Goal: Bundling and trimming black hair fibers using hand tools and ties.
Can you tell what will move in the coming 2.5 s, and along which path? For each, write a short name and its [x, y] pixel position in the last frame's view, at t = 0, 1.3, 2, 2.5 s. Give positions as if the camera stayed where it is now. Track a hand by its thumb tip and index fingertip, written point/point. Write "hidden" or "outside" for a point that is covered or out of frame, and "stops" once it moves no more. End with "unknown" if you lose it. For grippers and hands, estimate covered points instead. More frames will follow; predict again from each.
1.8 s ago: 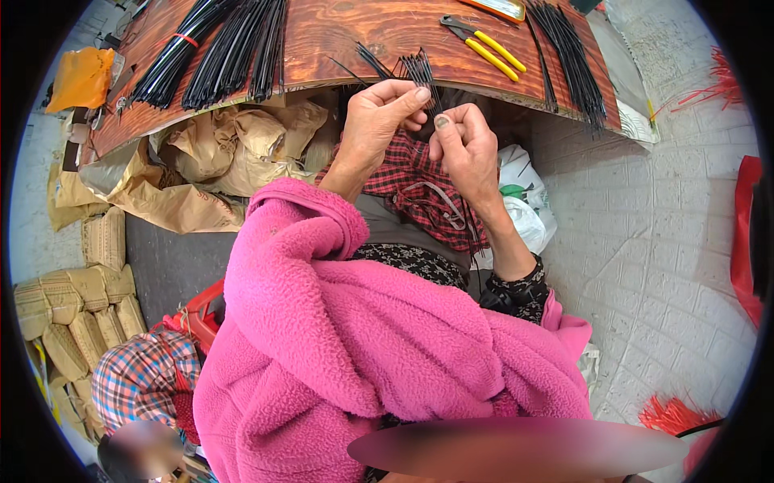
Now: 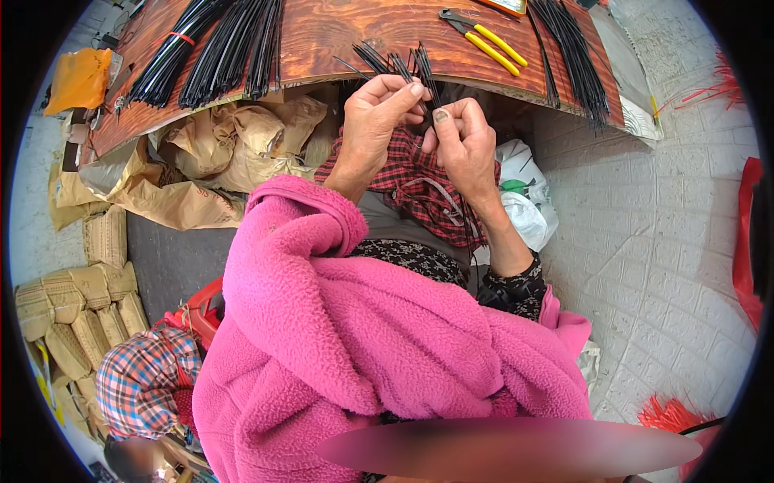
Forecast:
bundle of thin black rods: [433, 106] [418, 121] [419, 121] [408, 121]
small bunch of thin black rods: [545, 64] [545, 64] [546, 49] [570, 74]
left hand: [415, 87]/[414, 87] [410, 101]/[417, 90] [406, 89]/[416, 81] [392, 75]/[406, 71]

